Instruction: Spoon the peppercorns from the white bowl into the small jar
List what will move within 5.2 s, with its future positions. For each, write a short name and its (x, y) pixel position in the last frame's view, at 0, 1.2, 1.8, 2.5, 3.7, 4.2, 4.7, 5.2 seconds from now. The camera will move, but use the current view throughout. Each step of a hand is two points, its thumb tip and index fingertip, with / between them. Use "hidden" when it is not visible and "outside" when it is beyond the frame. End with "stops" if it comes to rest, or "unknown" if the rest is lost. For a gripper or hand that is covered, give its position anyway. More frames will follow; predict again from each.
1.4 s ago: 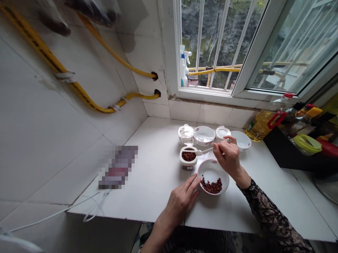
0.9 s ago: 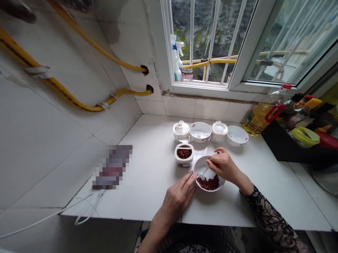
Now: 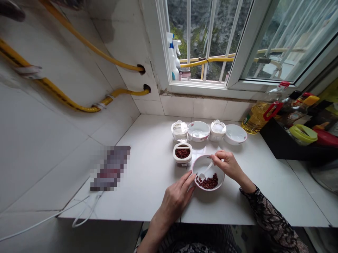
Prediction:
small white plastic spoon: (208, 169) (194, 147) (208, 173) (211, 166) (189, 146) (216, 161) (213, 167) (210, 169)
right hand: (210, 155)/(219, 166) (196, 142)/(201, 152) (208, 162)/(217, 171) (215, 153)/(221, 165) (192, 140)/(199, 151) (216, 154)/(225, 164) (215, 157)/(225, 167) (212, 156)/(222, 168)

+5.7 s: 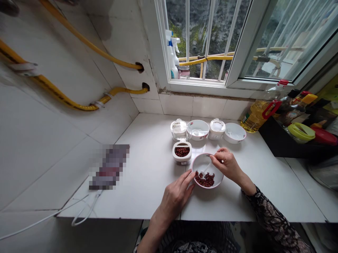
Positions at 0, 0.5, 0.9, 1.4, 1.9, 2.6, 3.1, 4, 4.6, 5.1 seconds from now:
small white plastic spoon: (208, 167) (210, 163) (204, 166) (205, 167) (207, 154) (204, 149) (206, 169) (209, 160) (187, 146) (208, 160)
right hand: (210, 156)/(219, 167) (213, 151)/(221, 164) (206, 156)/(213, 166) (208, 155)/(219, 166) (213, 142)/(218, 154) (210, 140)/(216, 152) (207, 158)/(216, 168) (214, 148)/(220, 161) (189, 139)/(196, 149) (211, 152)/(218, 163)

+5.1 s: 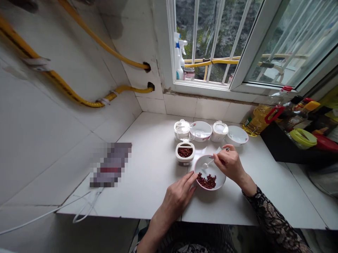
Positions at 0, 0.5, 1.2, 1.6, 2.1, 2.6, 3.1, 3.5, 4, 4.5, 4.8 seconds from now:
small white plastic spoon: (211, 162) (209, 168) (209, 167) (212, 164) (210, 154) (197, 146) (210, 169) (210, 169) (213, 165) stops
right hand: (214, 154)/(221, 165) (213, 157)/(221, 169) (214, 156)/(219, 168) (217, 152)/(220, 165) (216, 143)/(220, 156) (201, 141)/(206, 151) (211, 159)/(220, 169) (214, 157)/(223, 168) (217, 154)/(226, 166) stops

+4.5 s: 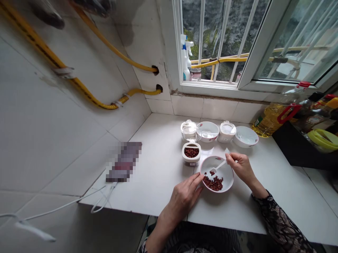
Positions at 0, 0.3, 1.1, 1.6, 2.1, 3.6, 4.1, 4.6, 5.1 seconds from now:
small white plastic spoon: (220, 165) (220, 165) (222, 163) (221, 163) (222, 162) (212, 171) (217, 166) (216, 161) (201, 147)
right hand: (226, 154)/(234, 166) (225, 154)/(234, 165) (227, 151)/(234, 163) (227, 152)/(235, 163) (229, 150)/(234, 162) (213, 160)/(222, 171) (220, 154)/(228, 165) (221, 148)/(225, 161) (204, 140)/(209, 150)

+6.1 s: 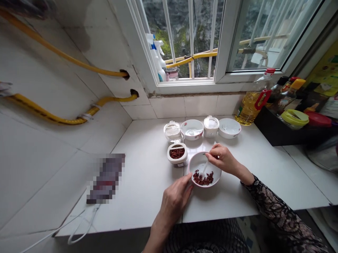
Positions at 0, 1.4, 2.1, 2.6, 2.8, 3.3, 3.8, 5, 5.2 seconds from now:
small white plastic spoon: (206, 165) (202, 165) (204, 162) (206, 157) (202, 148) (184, 144) (203, 163) (205, 158) (205, 157)
right hand: (205, 154)/(216, 163) (203, 153)/(213, 163) (207, 149)/(215, 160) (207, 144)/(217, 155) (204, 136)/(214, 147) (187, 138)/(195, 148) (203, 151)/(213, 160) (208, 145)/(215, 156) (208, 145)/(215, 156)

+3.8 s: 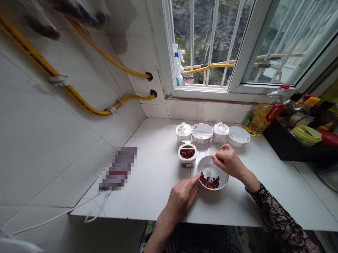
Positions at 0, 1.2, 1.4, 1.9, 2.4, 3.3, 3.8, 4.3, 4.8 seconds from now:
small white plastic spoon: (211, 167) (214, 162) (214, 161) (213, 161) (211, 150) (212, 152) (207, 169) (213, 163) (210, 156)
right hand: (212, 155)/(221, 165) (218, 150)/(224, 161) (218, 150)/(224, 161) (216, 149)/(223, 161) (215, 140)/(222, 152) (213, 144)/(220, 156) (209, 156)/(220, 166) (215, 151)/(224, 162) (215, 144)/(220, 156)

